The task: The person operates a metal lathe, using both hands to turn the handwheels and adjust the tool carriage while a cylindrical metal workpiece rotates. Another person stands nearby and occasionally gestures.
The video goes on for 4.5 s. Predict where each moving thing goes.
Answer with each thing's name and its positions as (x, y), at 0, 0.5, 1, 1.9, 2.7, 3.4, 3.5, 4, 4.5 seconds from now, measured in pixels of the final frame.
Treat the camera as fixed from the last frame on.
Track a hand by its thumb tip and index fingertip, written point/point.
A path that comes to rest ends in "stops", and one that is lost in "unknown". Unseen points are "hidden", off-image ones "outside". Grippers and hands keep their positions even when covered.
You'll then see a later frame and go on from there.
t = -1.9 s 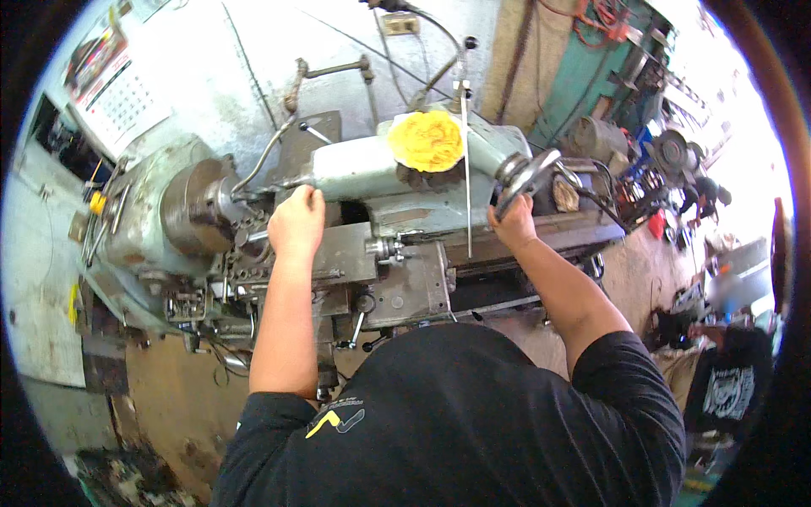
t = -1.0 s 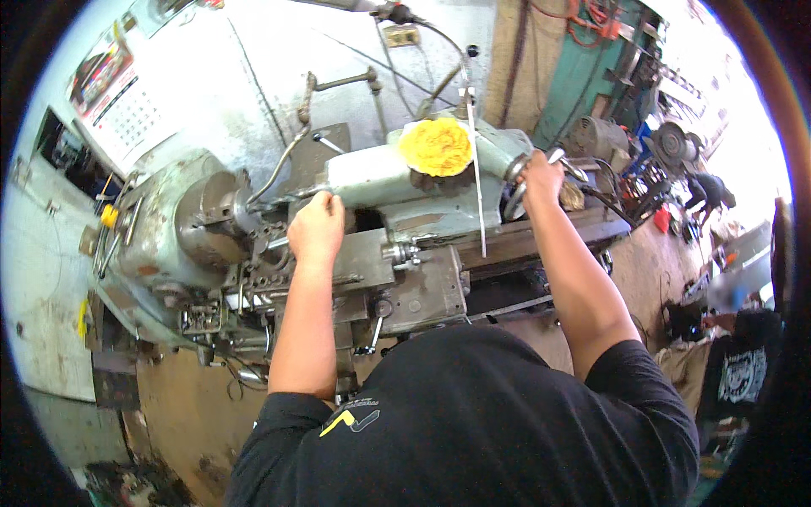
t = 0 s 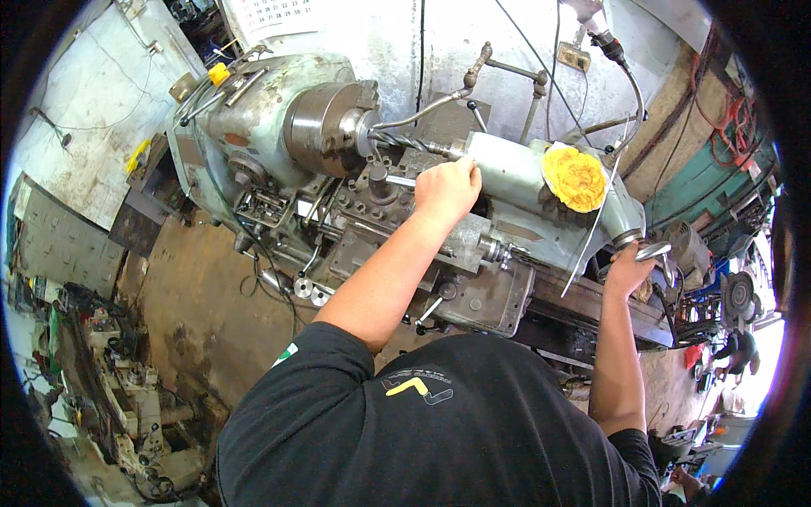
chrome tailstock handwheel: (639, 256) (638, 256) (638, 257) (632, 258) (625, 258) (626, 255) (627, 258) (628, 252) (621, 242)
left hand: (477, 171)/(466, 175) (476, 171)/(466, 176) (476, 172)/(465, 175) (473, 171)/(461, 172) (471, 171)/(458, 173) (468, 167)/(456, 166) (470, 169)/(457, 168) (465, 213)/(462, 193) (404, 416)/(398, 410)
right hand: (634, 240)/(639, 244) (625, 244)/(643, 247) (620, 247)/(636, 250) (671, 248)/(674, 259) (660, 228)/(655, 232) (647, 228)/(645, 232) (647, 230)/(643, 233) (654, 223)/(648, 224) (642, 213)/(633, 209)

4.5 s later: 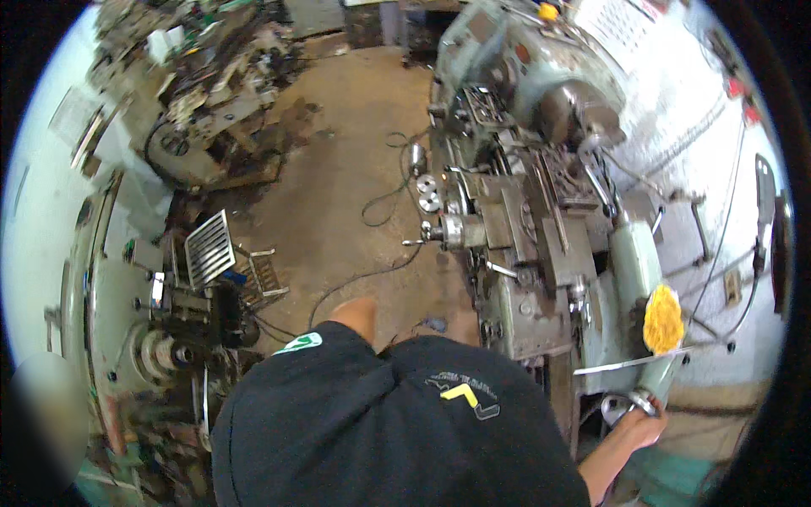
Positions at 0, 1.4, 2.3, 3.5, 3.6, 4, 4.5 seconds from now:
left hand: (376, 316)/(378, 309) (431, 302)/(425, 297) (395, 307)/(397, 305) (626, 227)/(626, 226) (622, 226)/(621, 223) (610, 230)/(610, 229) (617, 236)/(613, 229)
right hand: (661, 407)/(660, 398) (648, 395)/(645, 395) (646, 396)/(647, 398) (638, 398)/(644, 404) stops

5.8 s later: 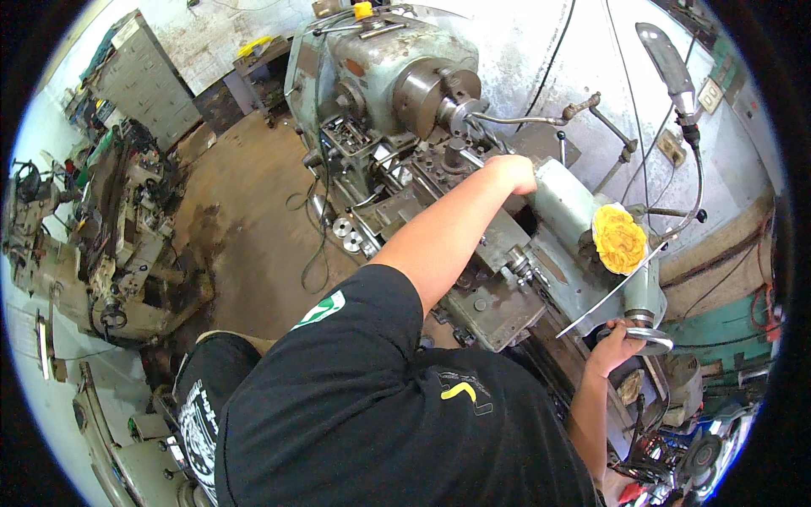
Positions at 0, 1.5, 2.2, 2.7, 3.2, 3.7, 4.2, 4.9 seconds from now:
left hand: (528, 188)/(521, 182) (526, 189)/(521, 182) (529, 189)/(520, 183) (529, 188)/(520, 183) (527, 188)/(523, 183) (526, 188)/(522, 184) (526, 188)/(521, 182) (571, 199)/(566, 195)
right hand: (622, 322)/(635, 319) (608, 323)/(622, 321) (596, 327)/(613, 323) (593, 329)/(606, 325) (592, 330)/(600, 326) (590, 335)/(599, 330) (590, 335)/(597, 329) (589, 340)/(601, 335)

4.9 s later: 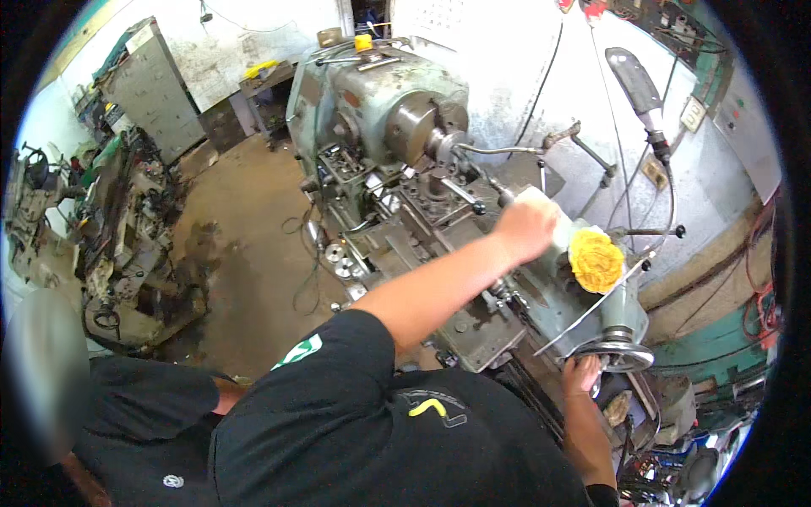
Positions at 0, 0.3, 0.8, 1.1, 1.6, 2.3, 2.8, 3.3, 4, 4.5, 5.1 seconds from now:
left hand: (546, 218)/(542, 215) (643, 372)/(650, 343) (633, 353)/(635, 337) (635, 348)/(632, 335) (628, 352)/(629, 332) (623, 355)/(631, 338) (571, 304)/(580, 294) (511, 206)/(503, 199) (512, 199)/(506, 194) stops
right hand: (572, 359)/(584, 354) (566, 347)/(580, 330) (544, 348)/(557, 327) (556, 344)/(569, 321) (621, 358)/(616, 351) (647, 326)/(636, 332) (631, 334)/(629, 334) (635, 334)/(631, 337) (615, 331)/(623, 335) (612, 331)/(622, 335) (608, 331)/(619, 334)

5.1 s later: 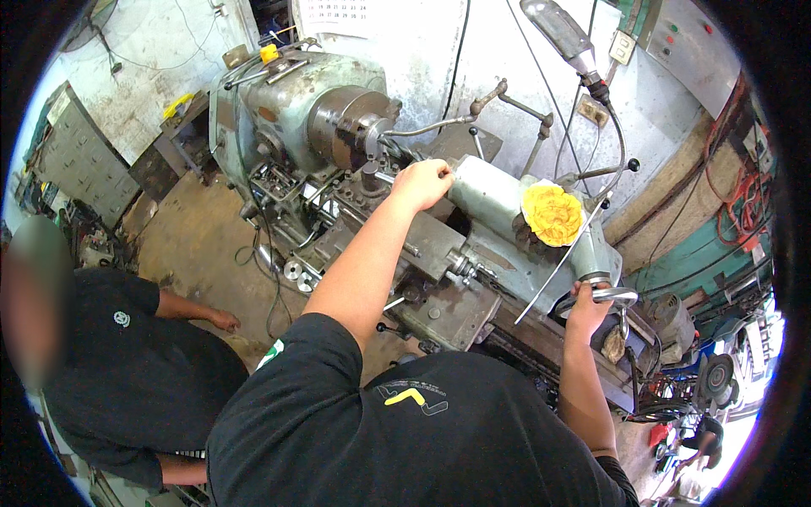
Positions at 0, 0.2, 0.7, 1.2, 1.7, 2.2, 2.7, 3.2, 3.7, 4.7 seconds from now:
right hand: (585, 281)/(596, 281) (576, 286)/(592, 282) (571, 289)/(590, 284) (570, 288)/(585, 285) (565, 291)/(578, 287) (564, 293)/(578, 288) (561, 293)/(570, 291) (557, 299)/(570, 294) (565, 305)/(583, 299) (586, 279)/(593, 280)

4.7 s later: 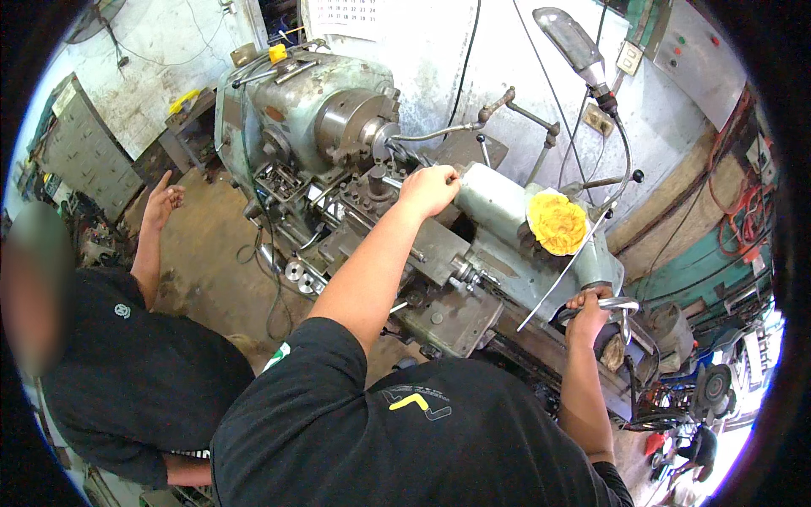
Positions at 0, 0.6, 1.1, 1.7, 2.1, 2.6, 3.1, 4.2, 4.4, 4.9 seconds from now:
right hand: (588, 288)/(595, 289) (586, 288)/(593, 289) (573, 295)/(581, 291) (572, 295)/(580, 292) (566, 298)/(573, 295) (559, 303)/(565, 299) (559, 303)/(563, 304) (577, 333)/(583, 320) (615, 319)/(609, 308) (608, 286)/(606, 288)

